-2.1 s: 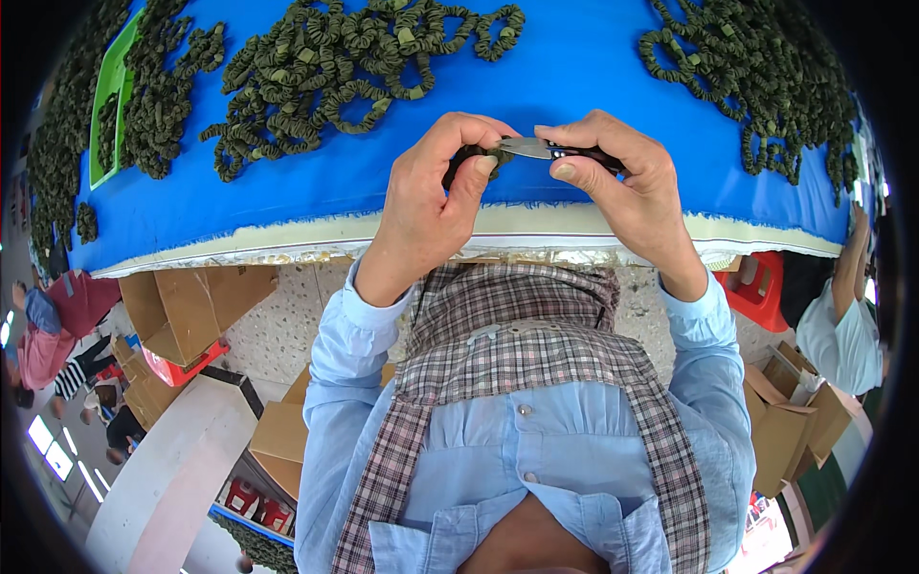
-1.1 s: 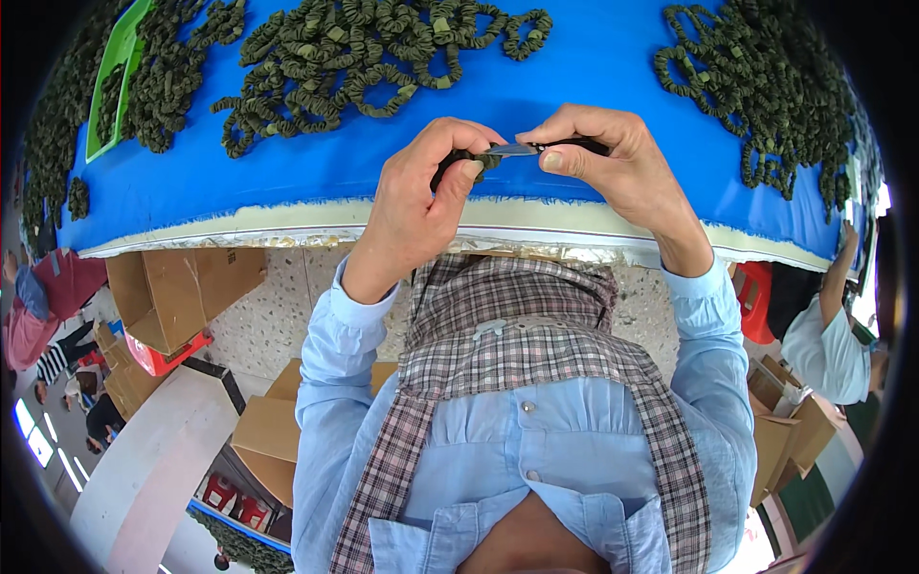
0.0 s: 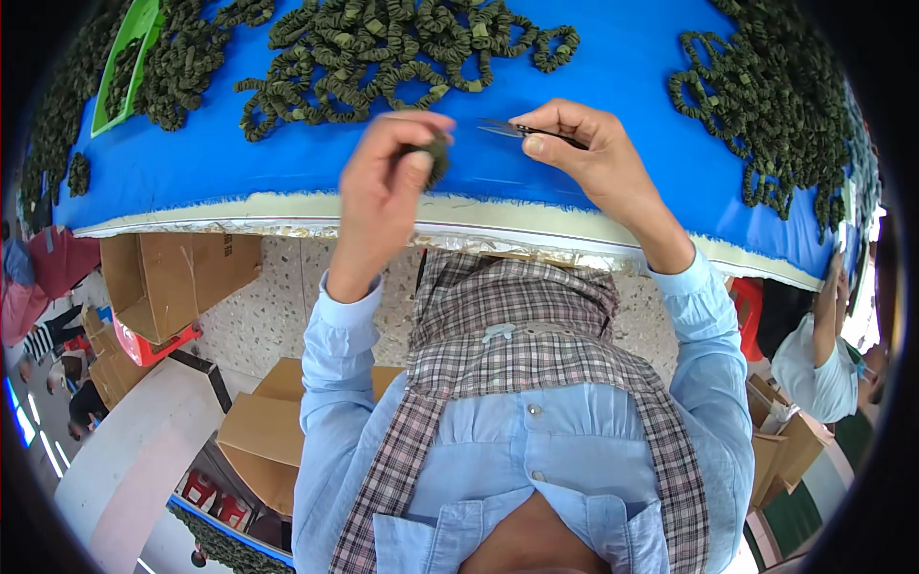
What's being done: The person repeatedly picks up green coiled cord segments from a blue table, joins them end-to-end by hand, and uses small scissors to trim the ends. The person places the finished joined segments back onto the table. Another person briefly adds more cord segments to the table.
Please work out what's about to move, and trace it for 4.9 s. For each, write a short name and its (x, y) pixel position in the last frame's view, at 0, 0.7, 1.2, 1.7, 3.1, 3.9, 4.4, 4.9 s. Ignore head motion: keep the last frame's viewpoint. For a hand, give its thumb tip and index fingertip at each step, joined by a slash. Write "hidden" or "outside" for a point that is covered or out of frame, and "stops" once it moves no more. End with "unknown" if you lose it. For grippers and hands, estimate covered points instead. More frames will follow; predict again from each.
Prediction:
small black thread scissors: (528, 132) (452, 153) (402, 170) stops
green coiled cord loop: (429, 158) (497, 142) (562, 142) (556, 145) (601, 100) (592, 134) (614, 159) (620, 164)
left hand: (427, 150)/(428, 135) (479, 122)/(474, 100) (530, 124)/(533, 104) (481, 109)/(482, 92) (570, 107)/(576, 76) (567, 82)/(577, 101) (584, 115)/(593, 137) (594, 130)/(592, 150)
right hand: (524, 143)/(519, 133) (520, 125)/(512, 130) (597, 116)/(586, 119) (610, 135)/(597, 135) (586, 142)/(625, 110) (612, 130)/(601, 139) (657, 138)/(655, 155) (665, 145)/(671, 167)

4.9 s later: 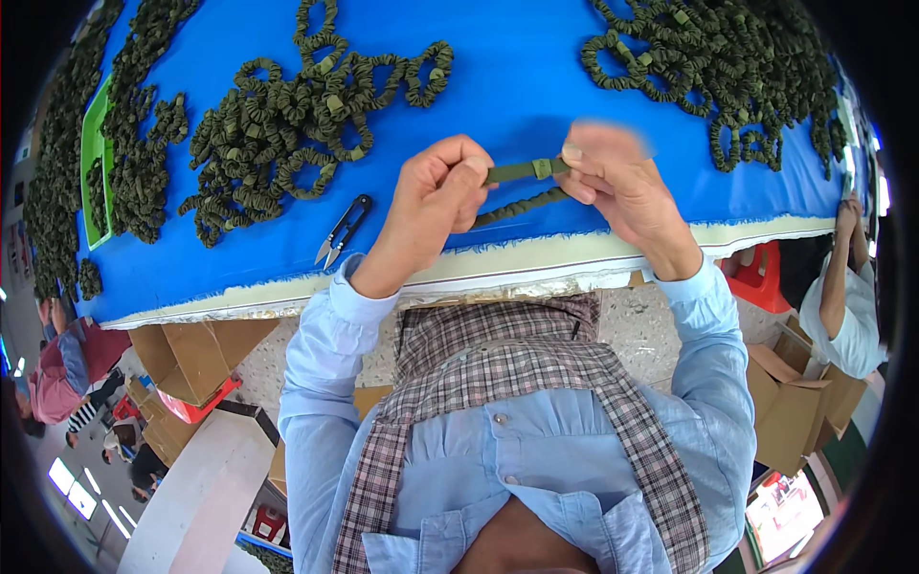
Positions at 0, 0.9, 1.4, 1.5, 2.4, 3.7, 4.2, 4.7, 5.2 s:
green coiled cord loop: (520, 189) (501, 187) (509, 170) (499, 178) (516, 168) (525, 163) (508, 158) (509, 159) (519, 154)
left hand: (483, 159)/(490, 179) (469, 184)/(484, 155) (501, 174)/(506, 147) (533, 180)/(523, 148) (466, 186)/(493, 148) (501, 147)/(507, 124) (525, 158)/(523, 134) (521, 162)/(511, 144) (475, 147)/(486, 139)
right hand: (571, 148)/(586, 171) (536, 152)/(547, 171) (550, 140)/(555, 162) (536, 149)/(539, 171) (574, 123)/(569, 149) (542, 136)/(532, 157) (553, 129)/(560, 155) (563, 122)/(571, 144) (580, 116)/(581, 138)

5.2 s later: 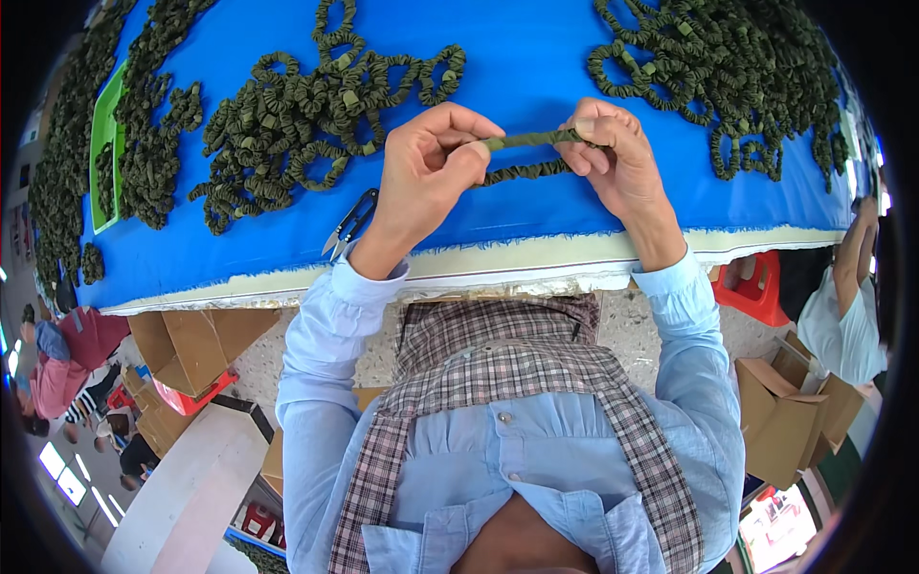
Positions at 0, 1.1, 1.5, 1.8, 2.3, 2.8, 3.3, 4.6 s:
green coiled cord loop: (526, 155) (522, 154) (519, 161) (518, 160) (523, 158) (518, 161) (513, 157) (500, 178)
left hand: (485, 146)/(495, 139) (488, 159)/(497, 138) (463, 161)/(494, 135) (545, 165)/(537, 139) (498, 164)/(497, 149) (504, 173)/(515, 134) (491, 133)/(499, 124) (498, 186)/(502, 155)
right hand: (584, 121)/(585, 142) (568, 126)/(567, 143) (572, 120)/(567, 142) (563, 128)/(564, 152) (573, 126)/(575, 151) (539, 144)/(526, 161) (544, 125)/(531, 150) (523, 161)/(525, 175)

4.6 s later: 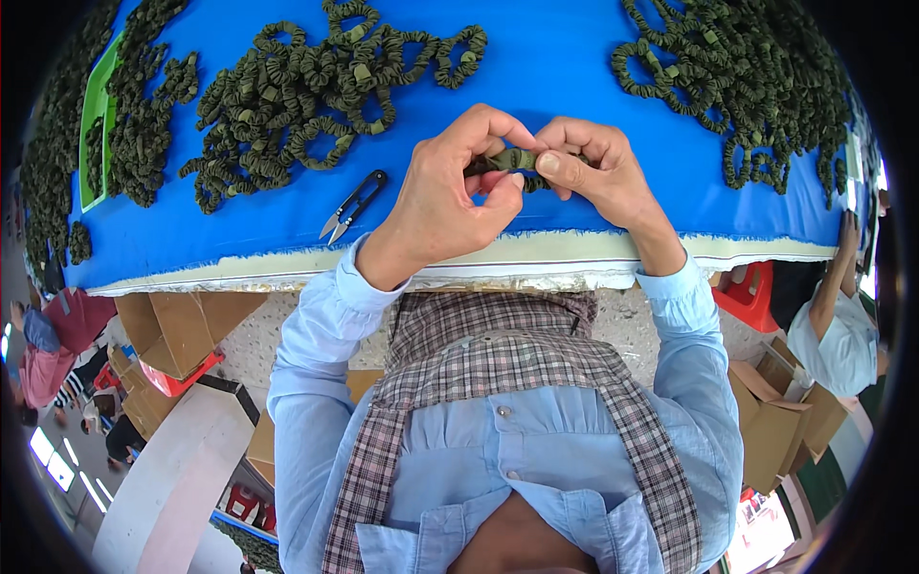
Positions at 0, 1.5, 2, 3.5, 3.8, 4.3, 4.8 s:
green coiled cord loop: (517, 168) (517, 167) (521, 165) (535, 160) (539, 162) (539, 159) (547, 161)
left hand: (514, 176)/(521, 144) (522, 180)/(520, 150) (510, 172)/(524, 147) (507, 145)/(510, 151) (515, 150)/(515, 150) (513, 138)/(511, 146) (521, 138)/(520, 151)
right hand: (544, 153)/(541, 167) (557, 147)/(548, 160) (562, 136)/(555, 158) (547, 151)/(545, 155) (542, 151)/(545, 152) stops

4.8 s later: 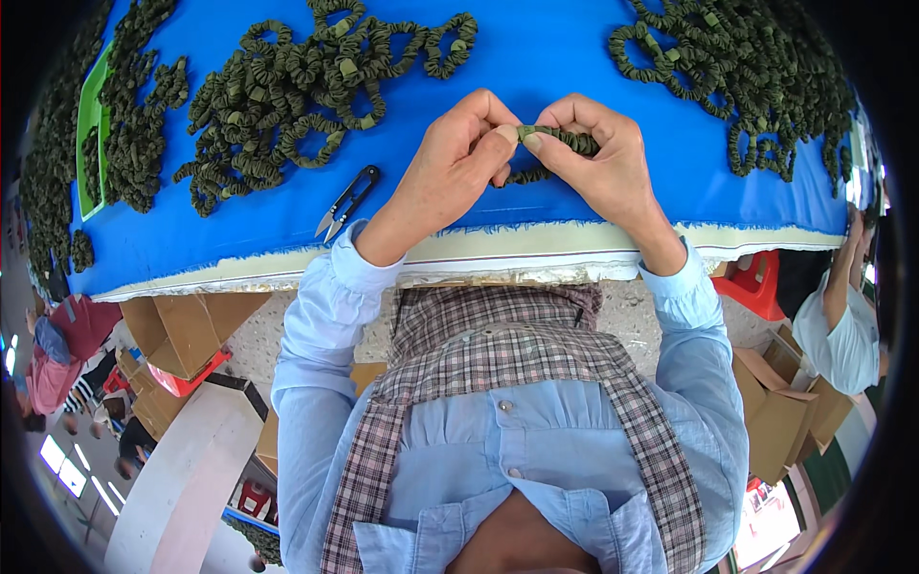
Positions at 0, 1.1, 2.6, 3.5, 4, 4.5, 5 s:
small black thread scissors: (349, 201) (349, 201) (295, 195) (294, 206) stops
green coiled cord loop: (543, 151) (519, 128) (666, 122) stops
green coiled cord loop: (360, 106) (360, 106) (360, 106) (445, 113) (463, 140) (492, 126) (500, 127)
left hand: (515, 128)/(515, 141) (498, 142)/(489, 115) (324, 225)/(336, 201) (306, 207)/(295, 175) (429, 143)/(415, 112) (420, 125)/(435, 106) (425, 123)/(440, 107)
right hand: (532, 138)/(540, 137) (532, 136)/(532, 121) (365, 149)/(352, 136) (431, 161)/(422, 135) (467, 159)/(455, 144) (529, 98)/(500, 113) (541, 86)/(522, 111)

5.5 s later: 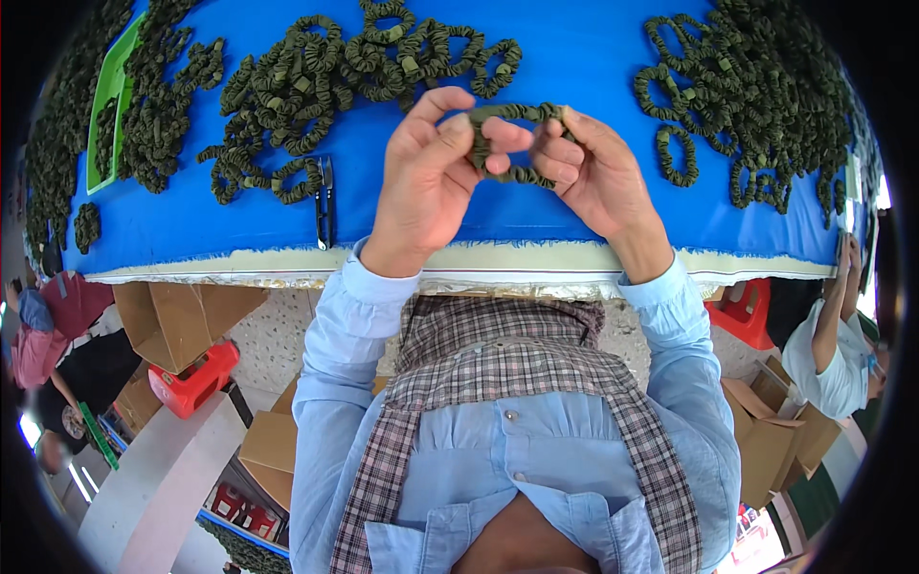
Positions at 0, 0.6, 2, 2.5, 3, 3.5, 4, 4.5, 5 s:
green coiled cord loop: (517, 145) (514, 163) (522, 167) (489, 173) stops
pile of green coiled cord loops: (313, 83) (313, 83) (313, 83) (331, 80) (351, 100) (330, 112) stops
bunch of green coiled cord loops: hidden hidden hidden hidden hidden hidden (209, 21) (206, 35) (253, 43)
left hand: (459, 114)/(473, 98) (494, 131)/(505, 116) (535, 150)/(523, 165) (273, 65)/(243, 50) (275, 67)/(261, 50) (231, 56)/(207, 50) (206, 71)/(179, 64) (202, 72)/(185, 65) (221, 57)/(217, 41)
right hand: (575, 108)/(557, 133) (553, 121)/(536, 148) (538, 136)/(526, 137) (506, 143)/(503, 136) (350, 7)/outside outside outside (162, 18)/(165, 1) (234, 27)/(229, 10)

